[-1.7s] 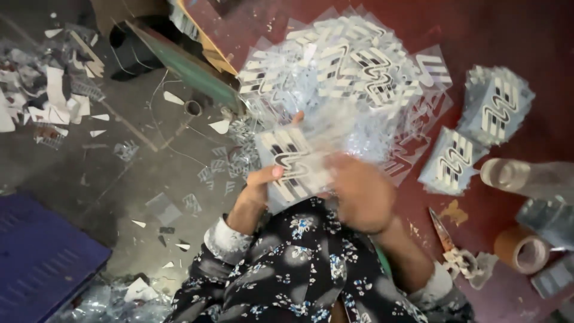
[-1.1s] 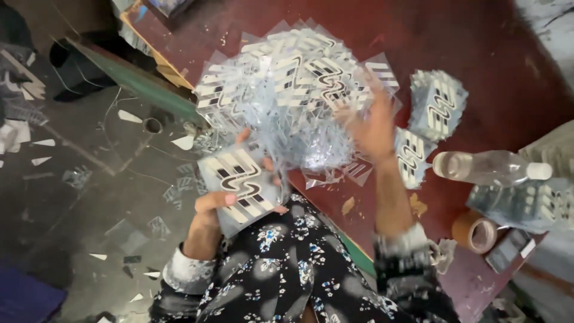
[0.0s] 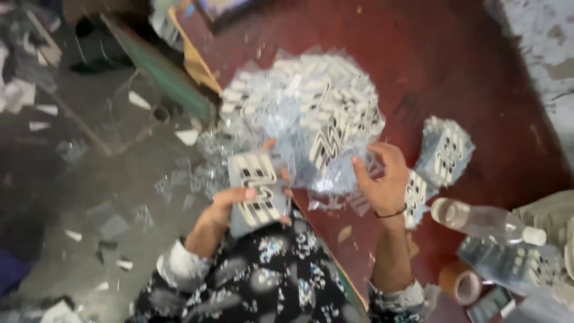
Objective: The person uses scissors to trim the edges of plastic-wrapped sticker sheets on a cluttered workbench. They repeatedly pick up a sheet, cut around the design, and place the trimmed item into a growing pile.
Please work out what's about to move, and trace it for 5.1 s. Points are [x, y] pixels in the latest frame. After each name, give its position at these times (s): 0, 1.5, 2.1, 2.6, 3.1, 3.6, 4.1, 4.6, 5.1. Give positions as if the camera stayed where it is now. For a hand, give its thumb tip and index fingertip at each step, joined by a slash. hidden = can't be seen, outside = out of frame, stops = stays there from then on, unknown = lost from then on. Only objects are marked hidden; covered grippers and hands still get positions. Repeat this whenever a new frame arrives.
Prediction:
stack of clear logo sticker sheets: [257, 190] [267, 191] [264, 190] [254, 194] [242, 185] [249, 186] [256, 194] [262, 204] [273, 227]
left hand: [252, 188]/[273, 135] [261, 200]/[289, 149] [259, 190]/[284, 176] [243, 192]/[275, 148] [211, 173]/[256, 137] [219, 170]/[263, 143] [226, 186]/[266, 145] [236, 208]/[271, 158] [254, 246]/[289, 178]
right hand: [349, 158]/[362, 145] [264, 229]/[263, 192] [257, 231]/[268, 173] [265, 216]/[269, 172] [329, 166]/[337, 153] [324, 195]/[329, 171] [297, 231]/[305, 198] [308, 233]/[314, 220] [316, 265]/[328, 219]

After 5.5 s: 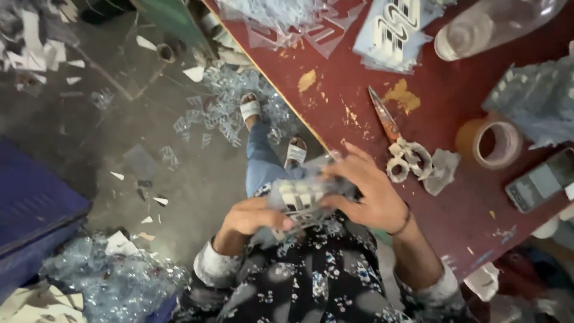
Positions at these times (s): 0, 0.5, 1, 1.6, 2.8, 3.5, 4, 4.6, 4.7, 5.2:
scissors with cloth-wrapped handles: [396, 137] [408, 143] [410, 180] [352, 190] [359, 182] [350, 180] [355, 182] [345, 203] [338, 206] [340, 199]
stack of clear logo sticker sheets: [300, 199] [327, 159] [349, 156] [330, 139] [338, 168] [329, 168] [328, 174] [283, 119] [278, 121] [308, 93]
left hand: [285, 228]/[306, 210] [321, 164]/[322, 155] [309, 171]/[330, 152] [302, 140]/[311, 131] [306, 175]/[328, 145] [304, 171]/[320, 143] [301, 185]/[314, 152] [260, 112]/[260, 102] [254, 109]/[255, 99] [287, 83]/[287, 68]
right hand: [325, 205]/[326, 167] [395, 170]/[412, 154] [401, 212]/[394, 200] [352, 211]/[341, 201] [331, 209]/[341, 171] [331, 211]/[339, 177] [330, 211]/[337, 194] [339, 251]/[333, 224] [331, 253]/[323, 220] [333, 250]/[319, 187]

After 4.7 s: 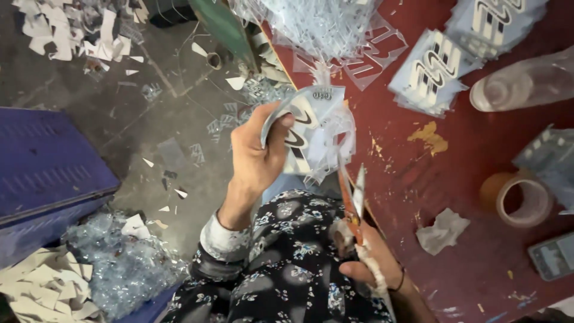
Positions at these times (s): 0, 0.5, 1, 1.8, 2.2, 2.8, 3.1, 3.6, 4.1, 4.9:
scissors with cloth-wrapped handles: [355, 222] [359, 214] [377, 201] [354, 213] [391, 214] [330, 185] [309, 189] [357, 198] [446, 243] [451, 182]
stack of clear logo sticker sheets: [308, 131] [345, 97] [463, 147] [459, 159] [460, 156] [356, 94] [299, 107] [324, 97] [474, 73] [445, 55]
left hand: [287, 117]/[289, 108] [322, 97]/[324, 83] [377, 130]/[383, 118] [371, 169]/[395, 136] [373, 153]/[394, 127] [301, 73]/[299, 61] [268, 102]/[267, 98] [293, 82]/[294, 74] [453, 62]/[446, 45] [312, 111]/[309, 90]
right hand: [343, 267]/[338, 234] [345, 264]/[339, 200] [341, 241]/[346, 186] [328, 219]/[333, 208] [339, 241]/[360, 205] [308, 248]/[298, 213] [288, 239]/[296, 222] [343, 241]/[326, 236] [419, 261]/[402, 252] [421, 192]/[451, 198]

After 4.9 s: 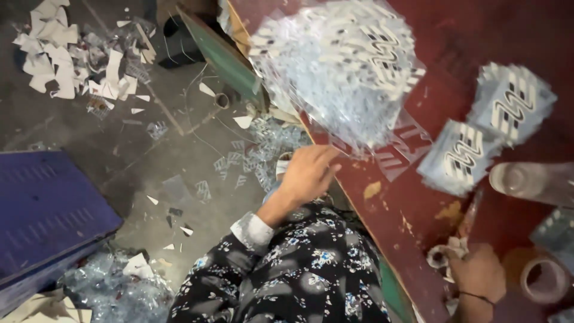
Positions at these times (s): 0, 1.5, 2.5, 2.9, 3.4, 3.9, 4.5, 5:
scissors with cloth-wrapped handles: [462, 235] [463, 214] stops
stack of clear logo sticker sheets: hidden hidden [301, 197] [308, 187] [300, 191] [294, 195] [302, 188] [295, 195]
loose fanned bunch of sticker sheets: [377, 58] [410, 150] [375, 129] stops
left hand: [338, 168]/[336, 150] [348, 177]/[350, 172] [273, 181]/[308, 162] [283, 178]/[319, 159] [287, 187]/[309, 158] [274, 186]/[302, 162] [279, 176]/[304, 164] [278, 207]/[288, 202]
right hand: [434, 244]/[463, 251] [360, 188]/[380, 158] [383, 136]/[386, 127] [334, 209]/[328, 206] [367, 185]/[360, 174] [347, 156]/[352, 146] [315, 204]/[310, 179] [322, 155]/[340, 127]

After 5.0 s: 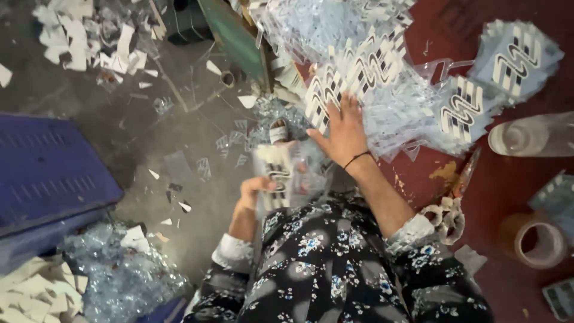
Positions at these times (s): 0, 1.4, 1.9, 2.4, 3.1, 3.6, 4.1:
stack of clear logo sticker sheets: [283, 175] [264, 185] [269, 178] [274, 174] [278, 174] [277, 166] [281, 171]
left hand: [265, 187]/[276, 182] [247, 188]/[274, 143] [250, 174]/[276, 137] [257, 173]/[276, 135] [257, 178]/[283, 134] [256, 168]/[281, 130] [259, 178]/[290, 129]
right hand: [310, 132]/[329, 103] [339, 97]/[359, 72] [378, 100]/[374, 93] [328, 126]/[336, 109] [362, 104]/[368, 92] [304, 186]/[311, 168] [312, 190]/[316, 171]

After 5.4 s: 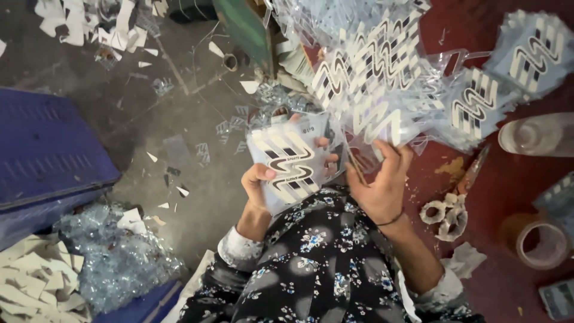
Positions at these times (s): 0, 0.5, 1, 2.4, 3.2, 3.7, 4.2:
scissors with cloth-wrapped handles: [462, 187] [462, 187] [462, 187] [383, 213] [374, 209] [365, 209] [402, 193]
stack of clear logo sticker sheets: [292, 161] [304, 167] [362, 209] [362, 171] [355, 177] [344, 169] [316, 156]
left hand: [271, 174]/[298, 112] [288, 174]/[319, 141] [343, 242]/[378, 178] [357, 213]/[382, 182] [378, 187]/[378, 172] [366, 183]/[366, 171] [335, 156]/[335, 133]
right hand: [360, 161]/[385, 140] [325, 205]/[329, 186] [376, 207]/[390, 198] [378, 271]/[365, 187] [338, 233]/[349, 203] [346, 232]/[354, 229] [364, 220]/[365, 219]

